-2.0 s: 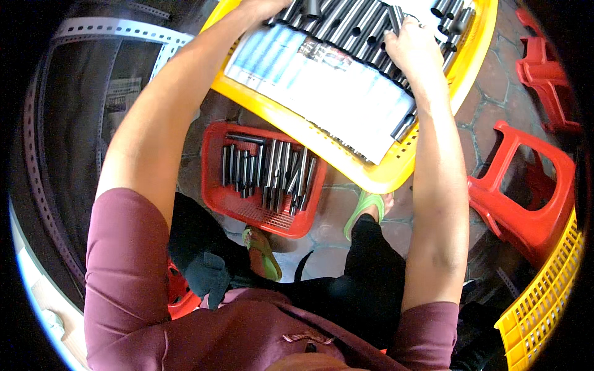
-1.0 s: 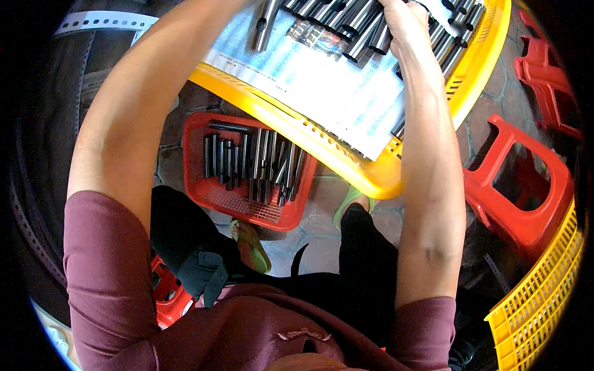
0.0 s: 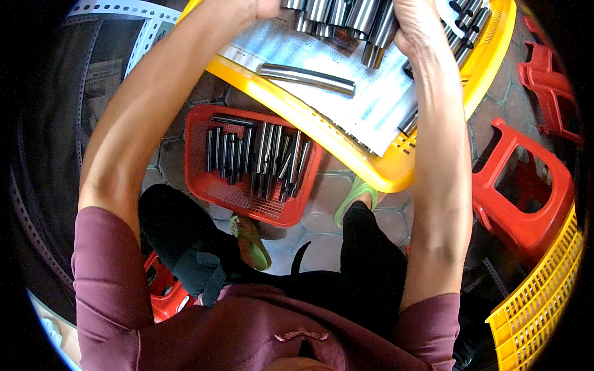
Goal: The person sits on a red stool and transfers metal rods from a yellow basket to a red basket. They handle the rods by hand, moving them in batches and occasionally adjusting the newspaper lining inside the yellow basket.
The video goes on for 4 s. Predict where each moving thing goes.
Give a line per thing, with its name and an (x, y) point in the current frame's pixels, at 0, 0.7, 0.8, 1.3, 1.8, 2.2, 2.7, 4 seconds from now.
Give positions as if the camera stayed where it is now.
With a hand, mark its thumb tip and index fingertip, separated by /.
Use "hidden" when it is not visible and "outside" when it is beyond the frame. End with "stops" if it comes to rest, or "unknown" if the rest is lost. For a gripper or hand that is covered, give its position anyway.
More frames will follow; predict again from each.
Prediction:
large bunch of metal rods: (339, 17) (214, 187) (219, 177) (224, 153) (233, 155) hidden hidden hidden
left hand: outside (200, 178)/(210, 174) (208, 171)/(219, 170) (214, 153)/(220, 148) (220, 154)/(218, 143) (241, 149)/(226, 125) (239, 176)/(234, 151) (240, 173)/(238, 158)
right hand: outside (208, 186)/(224, 166) (216, 177)/(230, 160) (223, 163)/(240, 152) (241, 170)/(260, 163) (231, 214)/(240, 205) (337, 106)/(347, 86) (240, 219)/(249, 205)

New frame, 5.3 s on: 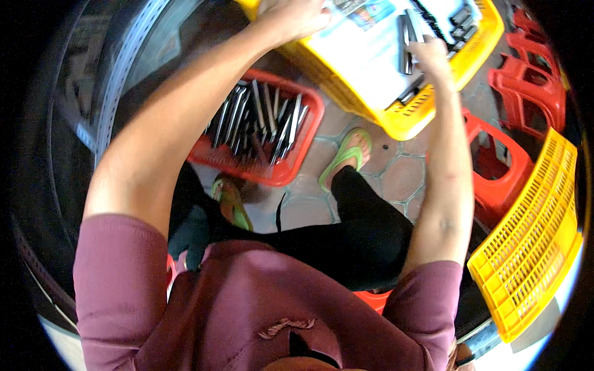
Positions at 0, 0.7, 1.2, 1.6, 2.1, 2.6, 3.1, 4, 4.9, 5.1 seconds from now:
small bunch of metal rods: (409, 39) (412, 22) (276, 145) (281, 149) hidden hidden hidden hidden hidden hidden
single metal rod: (411, 92) (411, 92) (411, 92) (411, 92) (409, 91) (417, 94) (294, 222) hidden hidden hidden
left hand: (318, 12)/(305, 11) (327, 13)/(318, 12) (322, 8)/(316, 10) (344, 4)/(325, 11) (324, 16)/(312, 16) (321, 12)/(306, 14) (308, 10)/(302, 11) (325, 10)/(312, 12) (325, 10)/(309, 11) (321, 10)/(306, 12)
right hand: (406, 46)/(414, 46) (399, 40)/(412, 32) (272, 161)/(277, 147) (270, 158)/(286, 160) (405, 80)/(409, 75) (412, 80)/(408, 77) (268, 187)/(301, 173) (446, 19)/(446, 12) (446, 10)/(461, 4) outside

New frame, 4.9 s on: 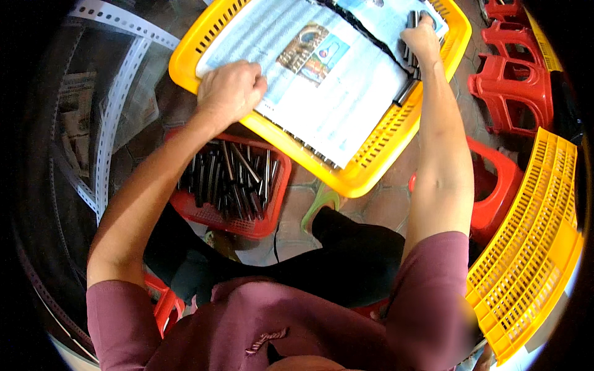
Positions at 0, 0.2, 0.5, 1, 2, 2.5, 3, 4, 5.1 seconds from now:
small bunch of metal rods: (414, 37) (409, 43) (276, 253) (227, 198) hidden hidden hidden hidden hidden
single metal rod: (406, 91) (406, 91) (406, 91) (406, 91) (421, 59) (369, 65) (296, 84) (286, 83) (275, 74)
left hand: (262, 80)/(250, 82) (259, 79)/(248, 83) (252, 86)/(252, 88) (264, 80)/(257, 87) (260, 78)/(251, 79) (260, 82)/(251, 81) (263, 97)/(257, 78) (258, 96)/(253, 77) (263, 91)/(253, 82)
right hand: (406, 31)/(423, 18) (413, 16)/outside (297, 269)/(261, 228) (215, 198)/(231, 174) (389, 106)/(397, 90) (407, 94)/(404, 85) (314, 37)/(307, 32) outside outside

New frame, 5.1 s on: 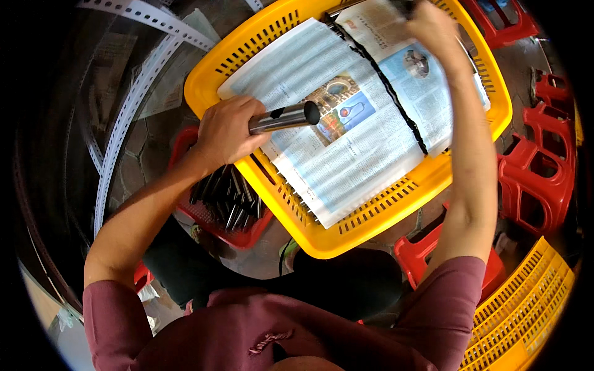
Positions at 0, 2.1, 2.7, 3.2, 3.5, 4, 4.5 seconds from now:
single metal rod: (283, 117) (182, 164) hidden hidden hidden hidden hidden
small bunch of metal rods: (407, 9) (172, 207) (185, 176) hidden hidden hidden hidden
newspaper sheet with blue advert: (413, 67) (413, 67) (413, 67) (413, 67) (413, 67) (418, 90) (234, 106)
left hand: (269, 129)/(262, 116) (183, 185)/(183, 177) (182, 177)/(183, 165) (198, 189)/(188, 165) (191, 181)/(183, 161) (204, 197)/(205, 180) (209, 142)/(218, 128)
right hand: (412, 20)/(419, 12) (177, 192)/(194, 175) (186, 172)/(205, 168) (181, 193)/(189, 184) (176, 160)/(182, 133) (370, 121)/(389, 120) (216, 189)/(233, 172)

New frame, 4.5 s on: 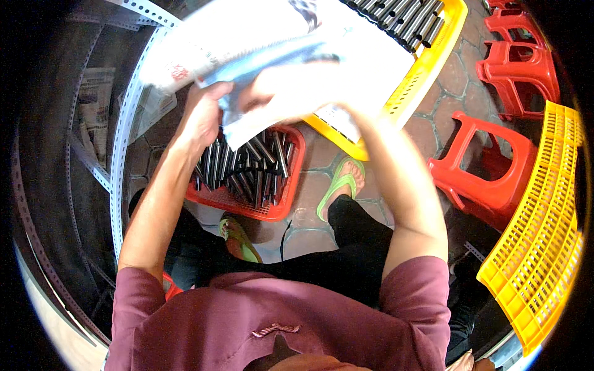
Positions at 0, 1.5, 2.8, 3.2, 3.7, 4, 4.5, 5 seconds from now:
newspaper sheet with blue advert: (246, 51) (187, 143) (118, 97) stops
newspaper sheet with colour photos: (367, 70) (276, 96) (152, 92) stops
left hand: (232, 79)/(234, 73) (157, 139)/(176, 116) (134, 126)/(123, 117) (208, 172)/(205, 159) (259, 224)/(255, 213) (235, 178)/(219, 158) (228, 162)/(209, 144) (237, 179)/(224, 150)
right hand: (253, 105)/(262, 99) (219, 72)/(230, 67) (255, 88)/(277, 89) (263, 74)/(285, 80) (268, 78)/(285, 92) (261, 83)/(282, 89) (257, 78)/(280, 85) (259, 77)/(280, 84)

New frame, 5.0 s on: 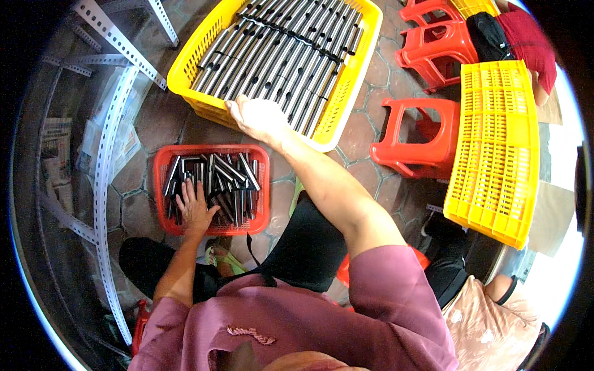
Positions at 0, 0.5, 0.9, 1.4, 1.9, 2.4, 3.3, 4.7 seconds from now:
large bunch of metal rods: (255, 88) (255, 88) (255, 88) (253, 98) (261, 101) (265, 100) (275, 101) (274, 95)
left hand: (216, 207)/(197, 183) (215, 206)/(196, 186) (200, 172)/(183, 159) (226, 76)/(206, 75) (245, 76)/(223, 75) (258, 79)/(247, 82) (278, 81)/(266, 82) (282, 71)/(279, 79)
right hand: (229, 107)/(244, 111) (229, 111)/(245, 115) (232, 111)/(248, 117) (287, 114)/(300, 114) (285, 111)/(304, 107) (286, 104)/(298, 95) (292, 102)/(306, 100) (277, 81)/(276, 79)

